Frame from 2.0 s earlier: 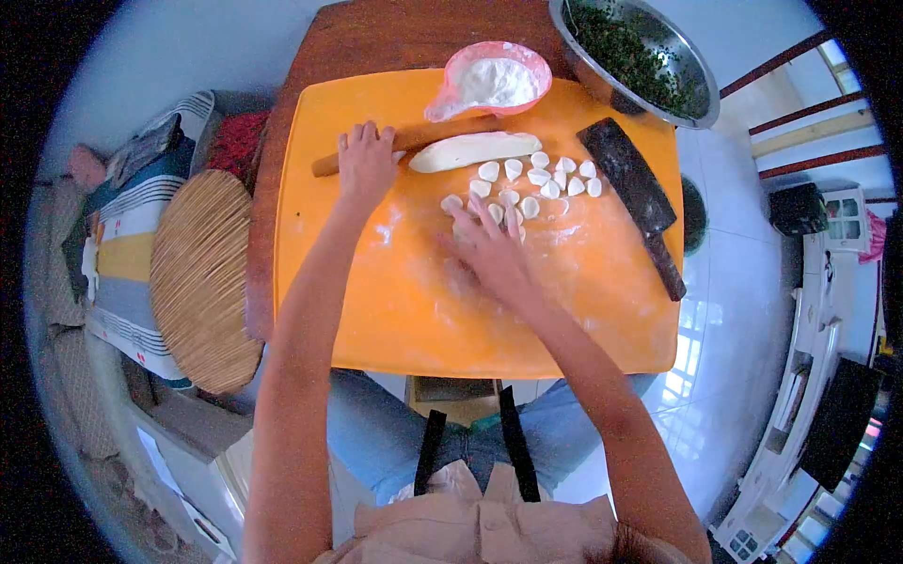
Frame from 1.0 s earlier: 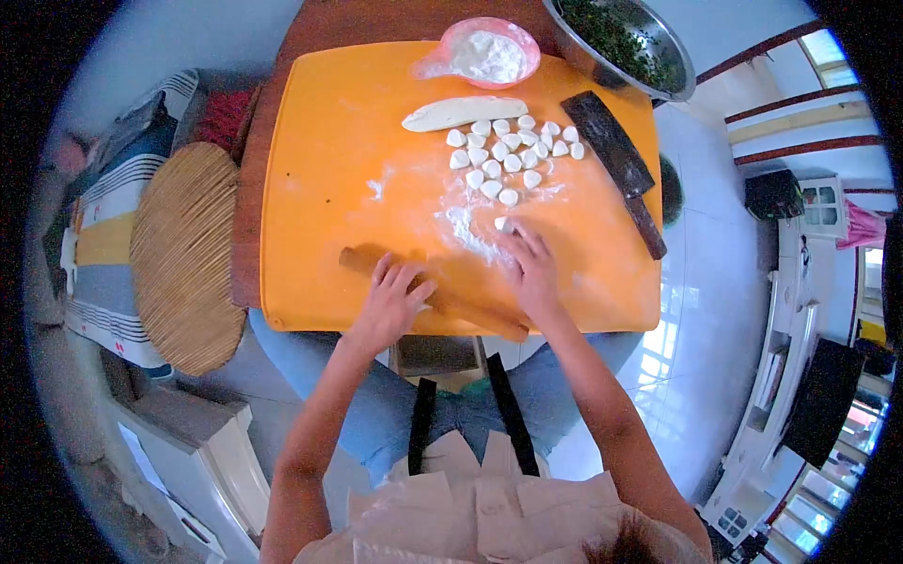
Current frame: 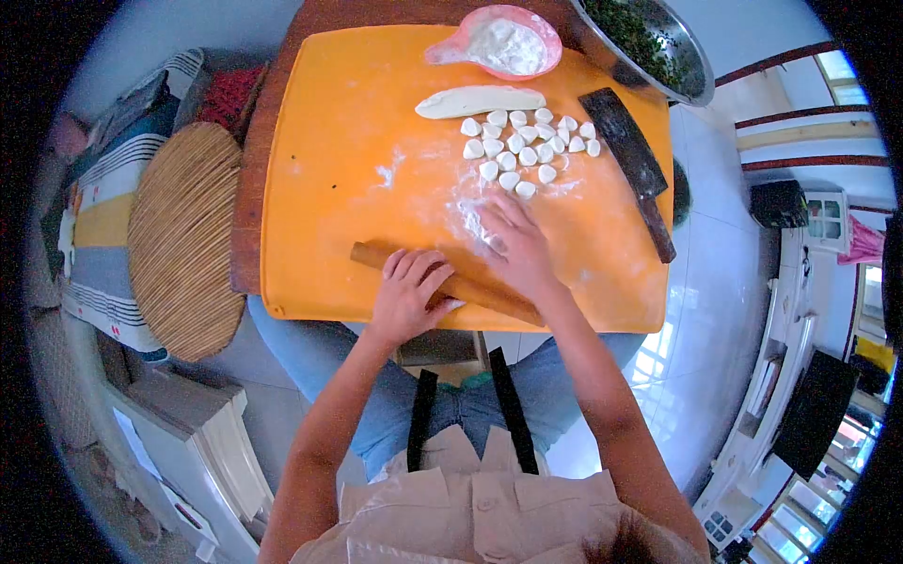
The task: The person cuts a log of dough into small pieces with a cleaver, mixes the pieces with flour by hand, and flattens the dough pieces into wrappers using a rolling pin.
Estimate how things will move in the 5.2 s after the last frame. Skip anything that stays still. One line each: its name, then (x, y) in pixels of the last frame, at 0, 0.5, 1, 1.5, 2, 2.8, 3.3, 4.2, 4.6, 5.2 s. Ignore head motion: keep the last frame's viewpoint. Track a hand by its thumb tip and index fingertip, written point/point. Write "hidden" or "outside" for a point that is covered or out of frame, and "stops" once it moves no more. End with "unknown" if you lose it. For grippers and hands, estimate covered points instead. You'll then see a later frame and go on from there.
wooden rolling pin: (447, 283) (451, 283) (450, 290) (461, 249) (458, 248) (453, 264) (457, 249) (458, 239) (460, 245) (458, 248)
white dough piece: (490, 226) (491, 243) (478, 242) (479, 237) (479, 242) (473, 249) (476, 241) (485, 224) (485, 232) (486, 238)
left hand: (454, 304)/(450, 267) (447, 243)/(428, 208) (439, 265)/(422, 227) (469, 187)/(442, 148) (463, 213)/(449, 171) (460, 239)/(445, 200) (470, 221)/(453, 179) (473, 210)/(453, 169) (472, 218)/(452, 174) (473, 228)/(453, 181)
right hand: (475, 241)/(479, 203) (493, 228)/(492, 210) (496, 238)/(496, 224) (482, 243)/(491, 240) (488, 234)/(496, 231) (488, 231)/(492, 227) (487, 244)/(487, 235) (489, 222)/(490, 216) (490, 221)/(492, 214) (489, 243)/(491, 230)

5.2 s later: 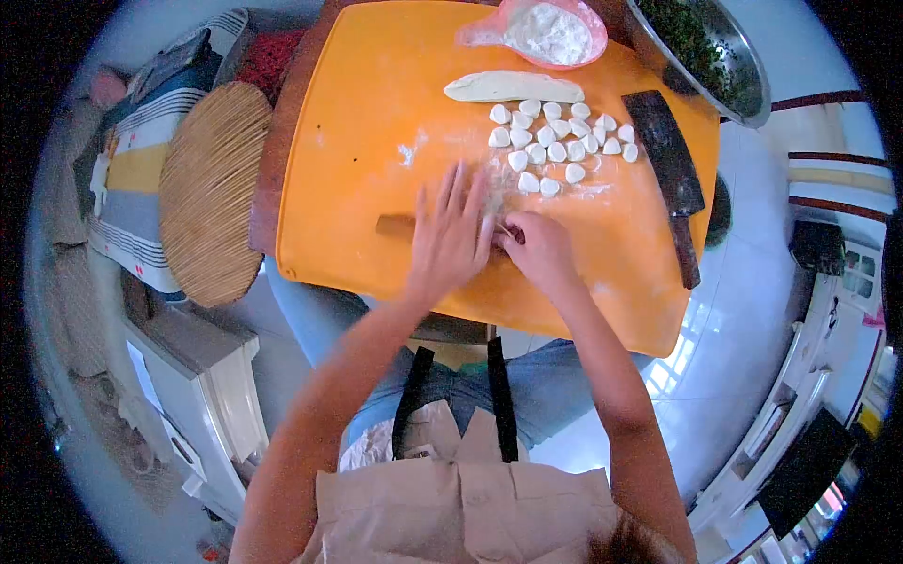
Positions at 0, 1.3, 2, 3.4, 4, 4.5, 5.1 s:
wooden rolling pin: (468, 238) (461, 276) (449, 265) (454, 248) (464, 230) (463, 261) (469, 232)
white dough piece: (502, 230) (496, 239) (410, 135) stops
white dough piece: (498, 137) (498, 137) (511, 213) (486, 241) (497, 219) (489, 234) (500, 217)
left hand: (487, 219)/(472, 169) (485, 285)/(454, 232) (460, 262)/(437, 242) (461, 234)/(446, 191) (484, 188)/(469, 144) (471, 225)/(464, 178) (492, 184)/(476, 139)
right hand: (502, 237)/(507, 223) (501, 224)/(498, 214) (518, 215)/(518, 205) (490, 237)/(493, 234) (502, 215)/(504, 213) (496, 225)/(503, 223) (503, 218)/(503, 213)

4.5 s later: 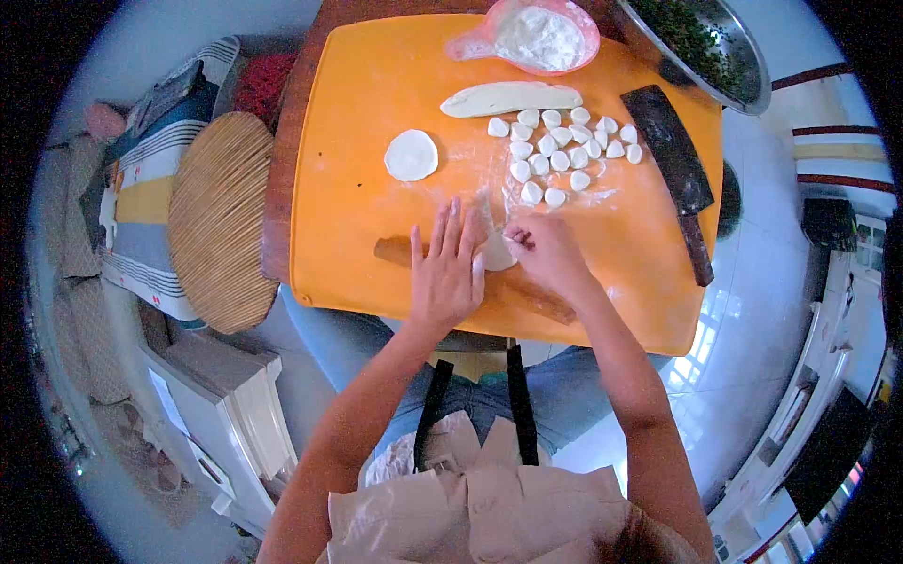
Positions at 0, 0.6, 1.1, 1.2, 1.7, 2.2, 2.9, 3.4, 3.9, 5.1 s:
wooden rolling pin: (474, 279) (478, 250) (477, 281) (474, 252) (479, 245) (479, 281) (482, 247) (483, 282) (476, 299) (457, 282)
white dough piece: (498, 250) (509, 231) (505, 246) (508, 242) (515, 226) (515, 248) (520, 227) (524, 244) (476, 207) (380, 152)
left hand: (479, 242)/(469, 196) (497, 200)/(477, 156) (486, 244)/(474, 199) (492, 227)/(481, 182) (498, 209)/(480, 162) (485, 261)/(472, 217) (502, 221)/(478, 171) (492, 276)/(473, 228) (494, 315)/(466, 269) (478, 289)/(446, 261)
right hand: (504, 241)/(511, 238) (511, 233)/(511, 227) (516, 236)/(517, 229) (514, 249)/(515, 241) (518, 229)/(517, 219) (523, 225)/(528, 215) (520, 232)/(523, 224) (530, 229)/(535, 218) (468, 197)/(464, 182) (469, 196)/(462, 171)

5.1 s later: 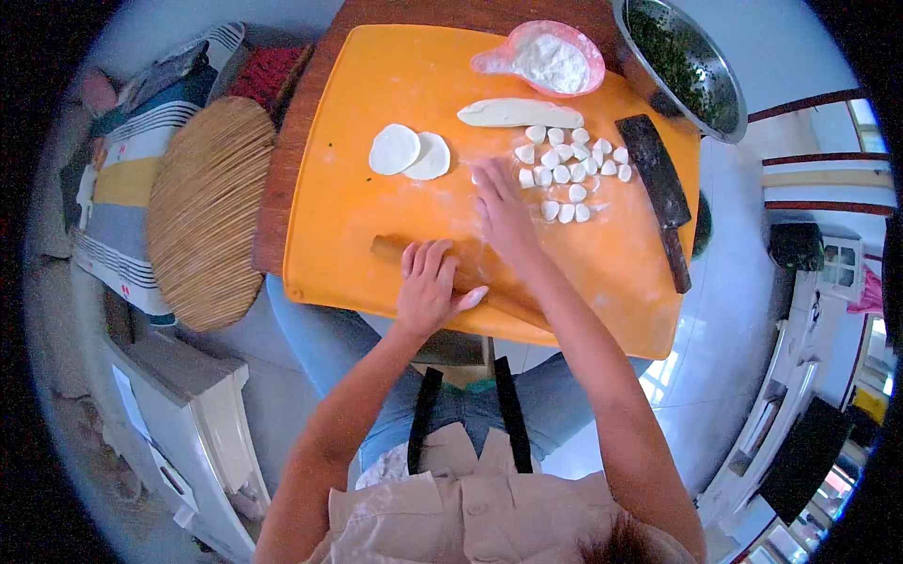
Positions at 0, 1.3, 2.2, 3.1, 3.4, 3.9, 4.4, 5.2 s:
wooden rolling pin: (463, 281) (467, 285) (481, 255) (477, 274) (484, 249) (478, 285) (481, 258) (482, 260)
white dough piece: hidden (515, 227) (507, 248) (499, 257) (510, 248) stops
left hand: (482, 289)/(453, 259) (480, 285)/(454, 263) (501, 209)/(491, 167) (488, 242)/(477, 200) (507, 214)/(492, 172) (485, 258)/(477, 218) (497, 234)/(489, 194) (496, 236)/(485, 197)
right hand: (478, 200)/(474, 175) (514, 241)/(519, 213) (517, 254)/(516, 244) (511, 249)/(515, 245) (515, 244)/(518, 239) (514, 241)/(521, 240) (507, 255)/(511, 243) (509, 253)/(510, 246)

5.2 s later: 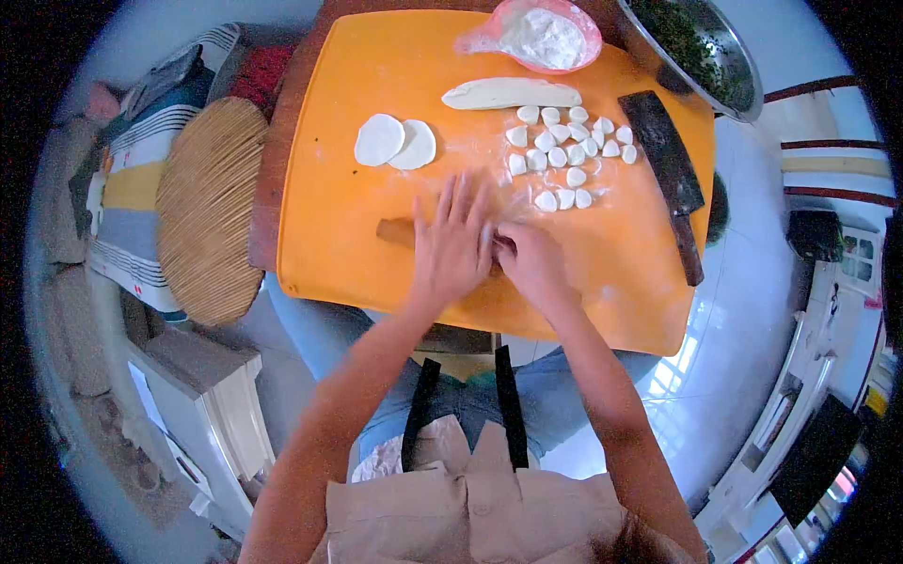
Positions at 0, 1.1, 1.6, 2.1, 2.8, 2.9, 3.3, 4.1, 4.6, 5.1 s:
wooden rolling pin: (470, 252) (471, 287) (461, 284) (457, 271) (453, 270) (454, 270) (456, 277) (456, 247) (456, 270) (453, 266)
white dough piece: (499, 243) (507, 248) (419, 128) (409, 116) stops
white dough piece: (516, 164) (516, 164) (516, 185) (516, 206) (509, 214) (508, 215) (504, 219) (491, 234) (487, 250) (482, 250)
left hand: (485, 226)/(472, 184) (483, 286)/(461, 231) (483, 296)/(453, 251) (465, 267)/(445, 247) (465, 264)/(444, 246) (464, 263)/(443, 244) (463, 245)/(449, 208) (472, 196)/(458, 157) (469, 242)/(452, 200) (465, 239)/(455, 197)
right hand: (501, 244)/(503, 236) (515, 232)/(514, 224) (446, 133)/(450, 110) (519, 229)/(523, 199) (456, 221)/(465, 171) (461, 226)/(466, 178) (502, 210)/(504, 193) (493, 234)/(497, 233) (498, 232)/(501, 229) (490, 242)/(498, 242)

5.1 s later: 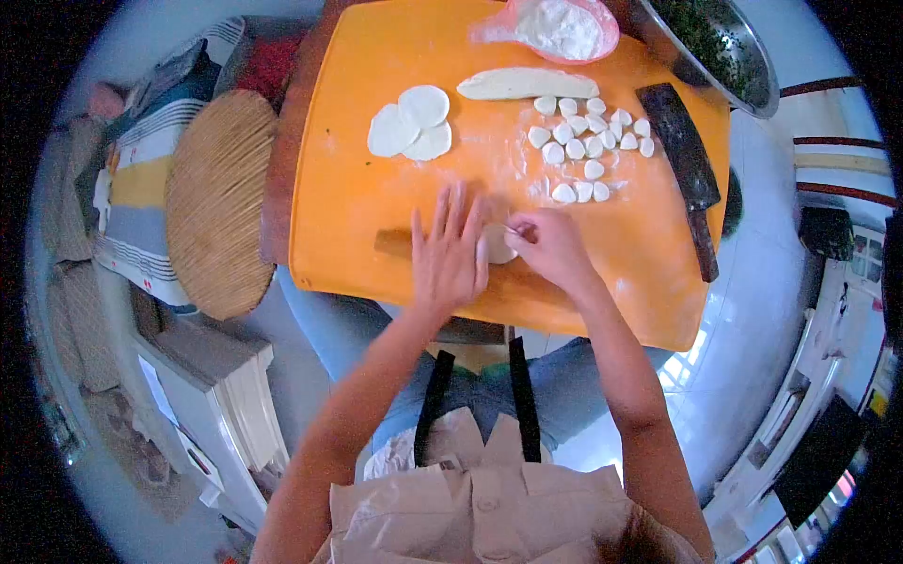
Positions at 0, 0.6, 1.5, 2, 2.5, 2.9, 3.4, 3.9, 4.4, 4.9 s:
wooden rolling pin: (470, 259) (481, 229) (478, 276) (483, 238) (485, 233) (485, 231) (481, 278) (466, 259) (462, 261) (460, 268)
white dough piece: (498, 243) (511, 219) (507, 237) (516, 232) (527, 221) (535, 223) (371, 128) stops
white dough piece: (563, 193) (563, 193) (563, 193) (563, 193) (563, 193) (563, 193) (528, 213) (494, 233) (493, 228) (491, 223)
white dough piece: (583, 190) (583, 190) (583, 190) (583, 190) (583, 190) (583, 190) (551, 211) (517, 233) (565, 198) (565, 198)
left hand: (482, 232)/(472, 189) (497, 190)/(482, 149) (490, 253)/(477, 207) (506, 209)/(492, 163) (510, 205)/(493, 159) (517, 208)/(493, 157) (501, 288)/(475, 253) (471, 248)/(450, 234) (461, 248)/(447, 236) (463, 241)/(449, 208)
right hand: (508, 235)/(515, 235) (515, 222)/(521, 217) (520, 225)/(522, 221) (514, 232)/(517, 226) (526, 224)/(530, 213) (537, 227)/(534, 215) (529, 144)/(554, 113) (543, 223)/(538, 203) (465, 204)/(465, 159) (481, 199)/(485, 164)

